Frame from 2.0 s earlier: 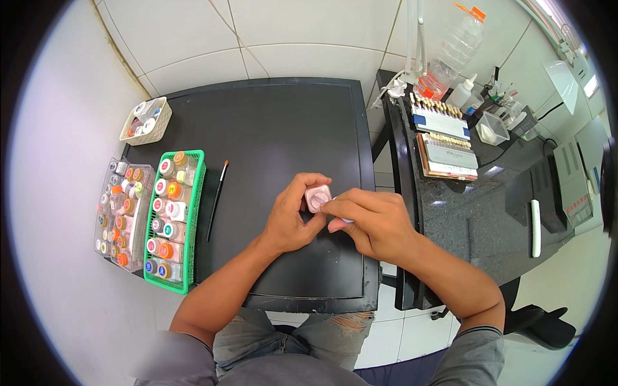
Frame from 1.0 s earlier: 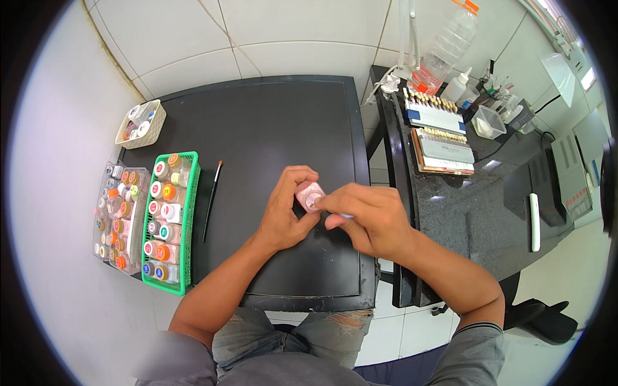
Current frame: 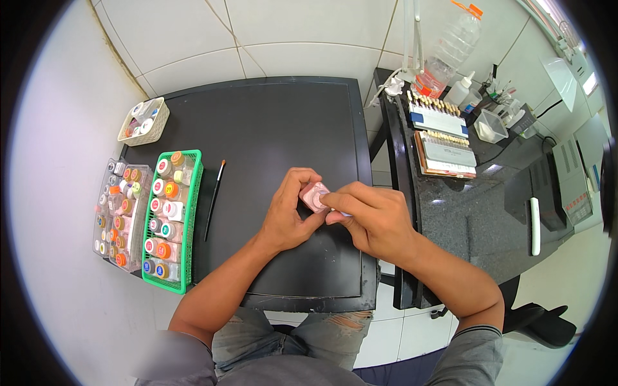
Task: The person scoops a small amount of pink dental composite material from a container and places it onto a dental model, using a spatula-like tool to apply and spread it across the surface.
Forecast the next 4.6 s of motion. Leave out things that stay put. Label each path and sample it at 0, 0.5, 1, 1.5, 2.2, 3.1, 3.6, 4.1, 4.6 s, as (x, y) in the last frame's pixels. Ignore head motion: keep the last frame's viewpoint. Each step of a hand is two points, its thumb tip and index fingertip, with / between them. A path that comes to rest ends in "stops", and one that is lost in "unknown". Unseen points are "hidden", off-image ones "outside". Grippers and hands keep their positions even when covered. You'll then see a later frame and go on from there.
left hand: (335, 216)/(317, 177) (325, 210)/(318, 179) (334, 215)/(319, 177) (325, 210)/(314, 180) (332, 217)/(316, 176) (334, 217)/(308, 178) (331, 213)/(321, 176) (338, 219)/(328, 176) (322, 208)/(330, 178)
right hand: (329, 214)/(328, 200) (333, 211)/(334, 201) (330, 217)/(329, 202) (330, 220)/(325, 205) (327, 221)/(330, 207) (326, 226)/(326, 212) (328, 220)/(327, 203) (328, 222)/(333, 211) (331, 218)/(338, 204)

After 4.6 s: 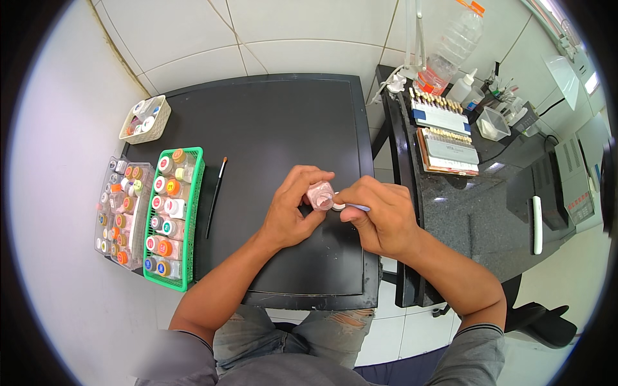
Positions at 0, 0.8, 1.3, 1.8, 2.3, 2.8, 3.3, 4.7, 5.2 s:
small glass jar of pink material: (321, 196) (314, 199) (318, 193) (314, 196) (313, 194) (319, 192) (317, 196) (276, 192) (270, 189)
purple-handled spatula tool: (353, 206) (345, 217) (346, 205) (344, 218) (349, 215) (347, 207) (350, 207) (308, 192) (300, 188)
left hand: (324, 205)/(332, 175) (339, 211)/(311, 183) (333, 210)/(325, 174) (328, 203)/(310, 178) (328, 201)/(313, 171) (337, 212)/(323, 172) (338, 212)/(315, 178) (293, 194)/(292, 167) (288, 193)/(285, 164)
right hand: (333, 215)/(340, 201) (328, 222)/(331, 209) (333, 214)/(337, 202) (326, 225)/(329, 208) (330, 222)/(331, 204) (333, 215)/(335, 203) (332, 214)/(334, 200) (305, 205)/(304, 189) (302, 200)/(299, 191)

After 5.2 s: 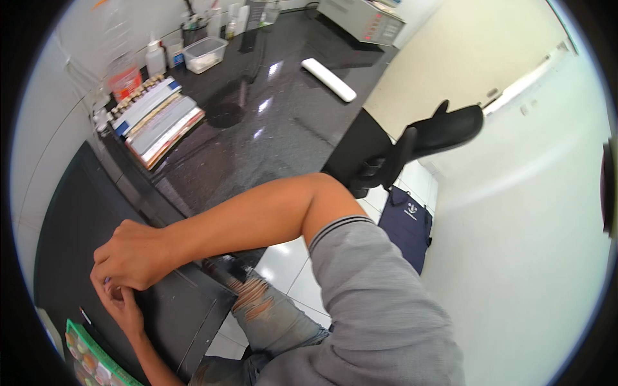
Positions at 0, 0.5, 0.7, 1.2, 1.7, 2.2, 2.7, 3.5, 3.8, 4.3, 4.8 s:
small glass jar of pink material: (114, 290) (126, 265) (130, 261) (130, 267) (119, 264) (120, 267) (123, 269) (124, 272) (118, 269) stops
purple-handled spatula tool: (107, 281) (124, 267) (128, 266) (130, 265) (125, 265) (129, 274) stops
left hand: (123, 280)/(103, 262) (142, 264)/(116, 249) (145, 261)/(120, 247) (150, 260)/(120, 256) (137, 265)/(106, 248) (137, 264)/(109, 256) (141, 264)/(112, 256) (146, 266)/(113, 254) (142, 268)/(105, 252) stops
right hand: (116, 287)/(109, 282) (127, 274)/(116, 271) (130, 274)/(120, 270) (130, 276)/(119, 271) (126, 284)/(116, 273) (128, 287)/(116, 278) (127, 279)/(118, 272) stops

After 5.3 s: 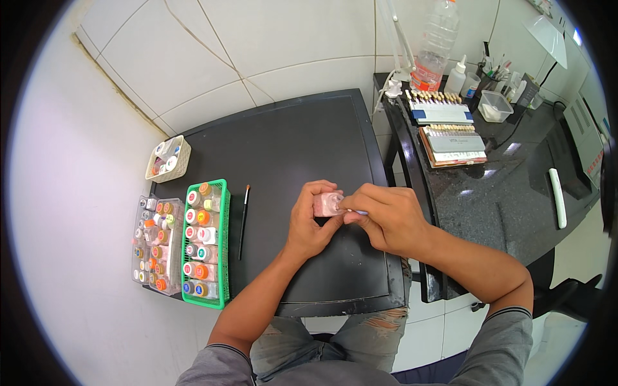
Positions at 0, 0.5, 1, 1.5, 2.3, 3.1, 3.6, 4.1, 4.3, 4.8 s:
purple-handled spatula tool: (355, 211) (355, 223) (354, 216) (351, 225) (356, 217) (354, 220) (355, 215) stops
left hand: (351, 217)/(330, 188) (345, 216)/(330, 181) (349, 220)/(330, 182) (351, 222)/(323, 190) (352, 221)/(330, 186) (335, 209)/(328, 184) (349, 219)/(332, 183) (349, 215)/(333, 184) (349, 216)/(332, 185) (334, 218)/(335, 186)

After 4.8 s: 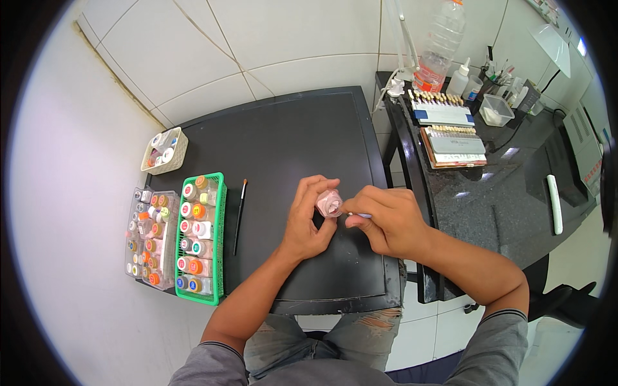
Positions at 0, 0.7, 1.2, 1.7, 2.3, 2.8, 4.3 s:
left hand: (332, 216)/(334, 183) (351, 224)/(314, 192) (349, 223)/(326, 188) (335, 215)/(328, 189) (335, 215)/(330, 190) (349, 222)/(330, 188) (334, 207)/(330, 175)

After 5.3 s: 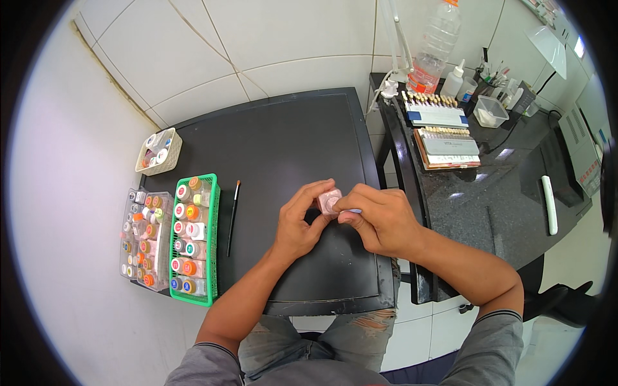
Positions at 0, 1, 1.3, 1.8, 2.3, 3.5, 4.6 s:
left hand: (335, 212)/(332, 182) (336, 212)/(327, 185) (337, 213)/(327, 185) (339, 213)/(328, 186) (339, 213)/(328, 186) (332, 211)/(324, 186) (336, 218)/(314, 191)

